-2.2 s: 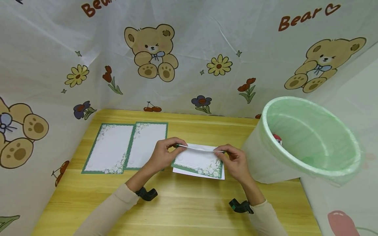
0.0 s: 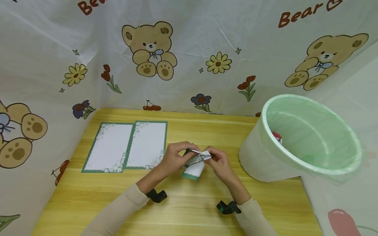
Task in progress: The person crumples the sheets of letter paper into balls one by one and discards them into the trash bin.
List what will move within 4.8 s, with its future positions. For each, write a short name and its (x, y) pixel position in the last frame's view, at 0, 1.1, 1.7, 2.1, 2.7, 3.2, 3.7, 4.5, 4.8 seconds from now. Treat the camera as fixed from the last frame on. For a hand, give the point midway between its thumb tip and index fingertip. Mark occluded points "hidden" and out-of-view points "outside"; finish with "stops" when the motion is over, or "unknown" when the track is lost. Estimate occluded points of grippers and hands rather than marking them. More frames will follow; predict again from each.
left hand: (201, 152) (202, 158) (202, 158) (204, 159) (203, 156) (197, 153) (204, 159) stops

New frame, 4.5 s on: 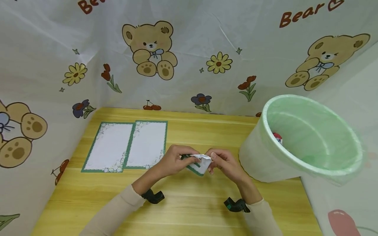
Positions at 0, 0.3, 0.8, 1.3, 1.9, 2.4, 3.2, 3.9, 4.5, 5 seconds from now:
right hand: (210, 159) (207, 165) (208, 161) (209, 162) (209, 160) (213, 161) (207, 166) (205, 163) (203, 164) (202, 162)

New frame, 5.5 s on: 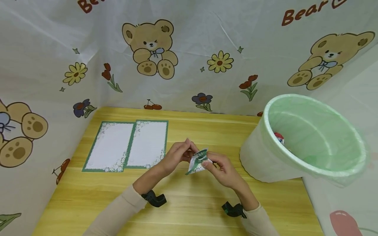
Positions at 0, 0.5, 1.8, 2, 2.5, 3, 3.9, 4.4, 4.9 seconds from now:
green-bordered letter paper: (198, 162) (199, 166) (202, 159) (202, 158) (204, 157) (206, 157) (203, 156) (199, 154) (204, 166)
left hand: (199, 150) (203, 161) (207, 159) (207, 158) (206, 153) (207, 158) (204, 157) (200, 156) (203, 165)
right hand: (204, 165) (208, 169) (205, 165) (207, 163) (212, 159) (213, 159) (208, 164) (205, 161) (211, 170)

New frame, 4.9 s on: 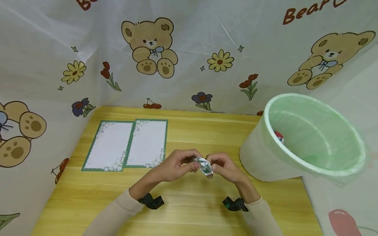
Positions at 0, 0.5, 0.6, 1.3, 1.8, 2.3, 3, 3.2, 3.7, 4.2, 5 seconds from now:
green-bordered letter paper: (204, 166) (201, 161) (201, 161) (196, 167) (197, 167) (199, 168) (195, 166) (195, 166) (196, 164) (217, 148) (284, 116)
left hand: (204, 165) (204, 163) (204, 163) (203, 174) (202, 174) (203, 174) (199, 173) (199, 173) (200, 170) (223, 155) (289, 125)
right hand: (211, 170) (205, 169) (204, 168) (205, 173) (207, 173) (235, 173) (354, 144) (361, 144) (360, 148) (358, 148) (361, 148)

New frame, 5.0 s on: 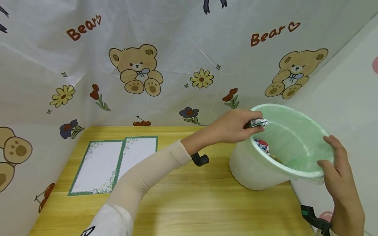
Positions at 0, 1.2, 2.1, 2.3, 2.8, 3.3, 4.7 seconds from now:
green-bordered letter paper: (137, 157) (137, 157) (137, 157) (137, 157) (135, 161) (144, 160) (180, 176)
left hand: (263, 130) (263, 124) (190, 146) (171, 154) (132, 162) (139, 166) (174, 175)
right hand: (329, 147) (328, 147) (235, 157) (199, 163) (160, 166) (159, 159) (195, 176)

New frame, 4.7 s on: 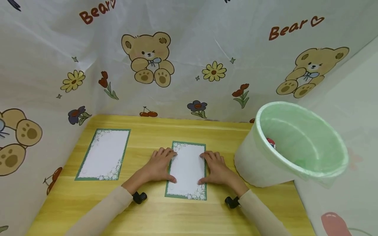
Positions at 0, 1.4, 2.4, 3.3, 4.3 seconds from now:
green-bordered letter paper: (187, 170) (194, 165) (195, 168) (194, 164) (195, 164)
left hand: (180, 169) (180, 154) (183, 157) (195, 157) (196, 162)
right hand: (201, 170) (214, 155) (214, 160) (196, 162) (202, 164)

